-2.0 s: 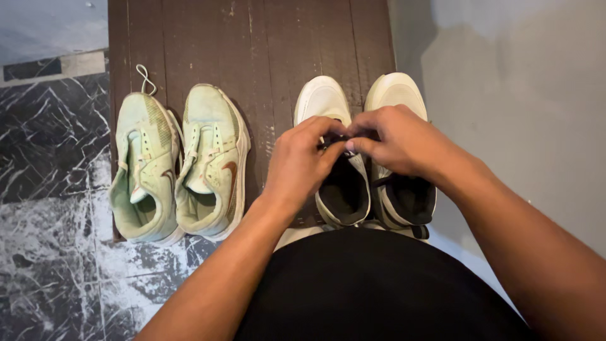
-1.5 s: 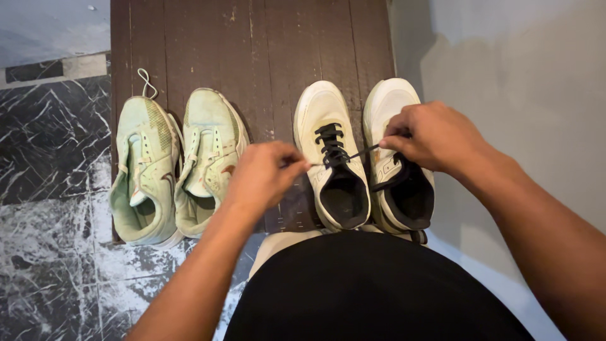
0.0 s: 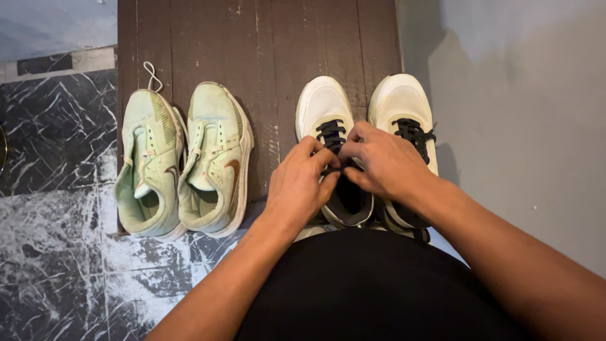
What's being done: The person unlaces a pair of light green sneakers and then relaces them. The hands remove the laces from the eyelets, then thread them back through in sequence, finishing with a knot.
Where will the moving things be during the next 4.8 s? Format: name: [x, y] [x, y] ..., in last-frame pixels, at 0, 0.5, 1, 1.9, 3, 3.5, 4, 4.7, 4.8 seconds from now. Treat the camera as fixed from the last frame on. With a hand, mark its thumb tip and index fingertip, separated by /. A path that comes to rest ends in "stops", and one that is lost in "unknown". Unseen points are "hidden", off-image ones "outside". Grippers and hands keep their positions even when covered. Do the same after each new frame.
left hand: [335, 177]/[334, 165] [335, 164]/[326, 157] [334, 167]/[327, 160] [331, 169]/[325, 165] [329, 134]/[338, 135] [343, 135]/[343, 140] [339, 137]/[351, 139] [334, 149]/[333, 135] [338, 146]/[335, 135]
right hand: [351, 173]/[346, 160] [349, 164]/[350, 153] [349, 161]/[346, 155] [355, 155]/[359, 151] [358, 142]/[343, 140] [348, 135]/[356, 123] [349, 146]/[345, 150] [347, 148]/[348, 155] [350, 144]/[347, 152]

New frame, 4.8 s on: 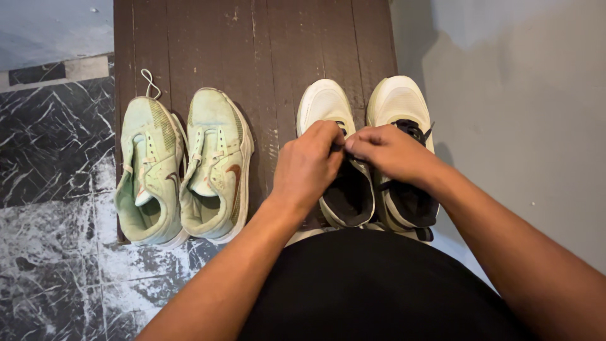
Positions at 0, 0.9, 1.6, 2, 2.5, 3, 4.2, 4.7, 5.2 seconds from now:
white sneaker with black laces: [339, 156] [339, 156] [339, 156] [339, 156] [339, 156] [339, 156] [348, 155] [349, 139] [349, 139]
white sneaker with black laces: [402, 153] [402, 153] [402, 153] [402, 153] [402, 153] [402, 153] [405, 152] [402, 138] [402, 138]
black shoelace: [342, 144] [336, 154] [336, 154] [336, 154] [335, 155] [336, 151] [352, 138] stops
left hand: [340, 148]/[337, 138] [314, 159]/[310, 168] [311, 171]/[311, 174] [284, 156]/[289, 157] [285, 159]/[292, 159] [314, 144]/[317, 149] [340, 191]/[311, 147] [333, 192]/[290, 152] [228, 160]/[225, 148]
right hand: [351, 146]/[348, 154] [364, 141]/[358, 144] [364, 153]/[361, 155] [364, 150]/[362, 155] [372, 151]/[374, 148] [356, 127]/[358, 139] [420, 157]/[430, 129] [426, 139]/[442, 105] [315, 171]/[309, 157]

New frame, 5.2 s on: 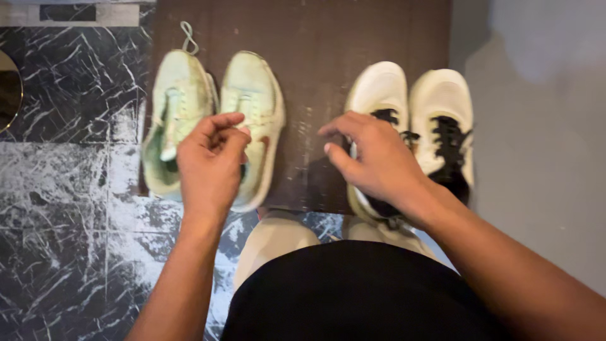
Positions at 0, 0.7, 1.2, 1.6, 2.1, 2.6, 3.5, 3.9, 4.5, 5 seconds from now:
light green sneaker: [178, 118] [178, 118] [148, 145] [117, 133] [147, 135] [140, 128] [47, 115] stops
light green sneaker: [251, 128] [245, 131] [224, 134] [228, 125] [230, 128] stops
pale green shoelace: hidden hidden hidden hidden [203, 102] [208, 106] [228, 139] [244, 103] [243, 20] [257, 62]
left hand: [244, 133]/[242, 121] [167, 129]/[169, 119] [197, 175]/[192, 139] [196, 159]/[193, 131] [226, 156]/[223, 145] [230, 159]/[228, 131] [230, 91]/[226, 79] [245, 104]/[254, 94] [155, 5]/outside [228, 46]/[226, 44]
right hand: [331, 151]/[326, 136] [272, 153]/[285, 127] [271, 165]/[262, 118] [270, 164]/[272, 115] [265, 168]/[276, 122] [268, 165]/[277, 120] [270, 134]/[280, 87] [270, 108]/[266, 106] [333, 78]/[327, 80] [306, 93]/[308, 86]

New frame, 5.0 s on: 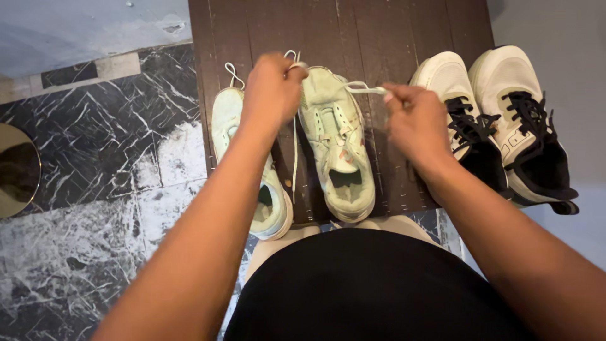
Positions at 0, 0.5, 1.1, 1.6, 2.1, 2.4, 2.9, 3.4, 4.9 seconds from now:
pale green shoelace: [327, 76] [317, 76] [304, 71] [348, 58] [333, 65] [301, 80] [322, 78] [321, 74] [323, 90]
left hand: [301, 64]/[293, 62] [363, 104]/[358, 65] [236, 82]/[256, 71] [355, 50]/[370, 54] [322, 13]/[337, 13] [254, 1]/[262, 8] [318, 63]/[308, 85] [312, 52]/[317, 53] [315, 58]/[333, 66]
right hand: [389, 101]/[385, 94] [362, 78]/[354, 72] [419, 71]/[409, 84] [351, 78]/[359, 54] [322, 105]/[314, 121] [341, 130]/[331, 158] [358, 103]/[352, 124] [341, 95]/[334, 120] [344, 115]/[329, 134]

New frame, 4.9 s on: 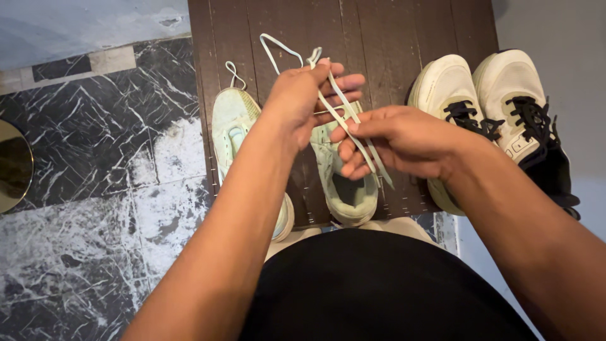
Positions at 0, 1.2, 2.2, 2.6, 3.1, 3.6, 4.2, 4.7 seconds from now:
pale green shoelace: [329, 95] [323, 80] [305, 67] [302, 66] [301, 51] [302, 53] [301, 55] [305, 64]
left hand: [322, 62]/[340, 70] [337, 86]/[345, 96] [331, 93]/[318, 107] [343, 106]/[346, 117] [307, 89]/[313, 99] [315, 115]/[316, 100] [316, 114]/[314, 102] [319, 136]/[317, 121]
right hand: [352, 122]/[335, 140] [349, 129]/[337, 142] [351, 117]/[340, 128] [344, 121]/[339, 133] [359, 94]/[353, 111] [359, 87]/[356, 110] [349, 110]/[347, 106] [355, 131]/[353, 130]

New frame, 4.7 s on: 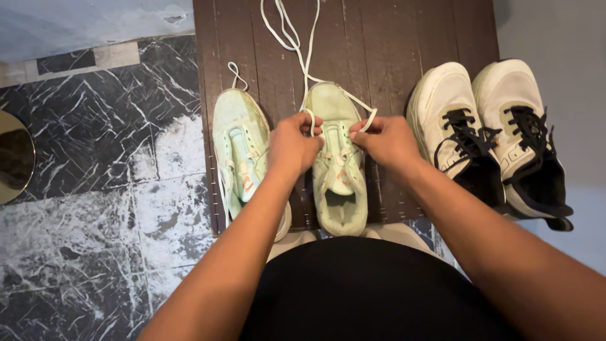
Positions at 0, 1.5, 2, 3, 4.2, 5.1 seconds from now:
light green sneaker: [337, 159] [339, 177] stops
pale green shoelace: [306, 68] [307, 78] [307, 78] [306, 79] [309, 88] [313, 86]
left hand: [318, 140]/[316, 125] [333, 156]/[332, 149] [327, 157]/[331, 146] [342, 157]/[335, 149] [289, 132]/[299, 137] [310, 149]/[310, 139]
right hand: [354, 136]/[352, 134] [349, 145]/[354, 139] [351, 150]/[349, 139] [346, 142]/[347, 143] [340, 155]/[338, 138] [348, 176]/[342, 175]

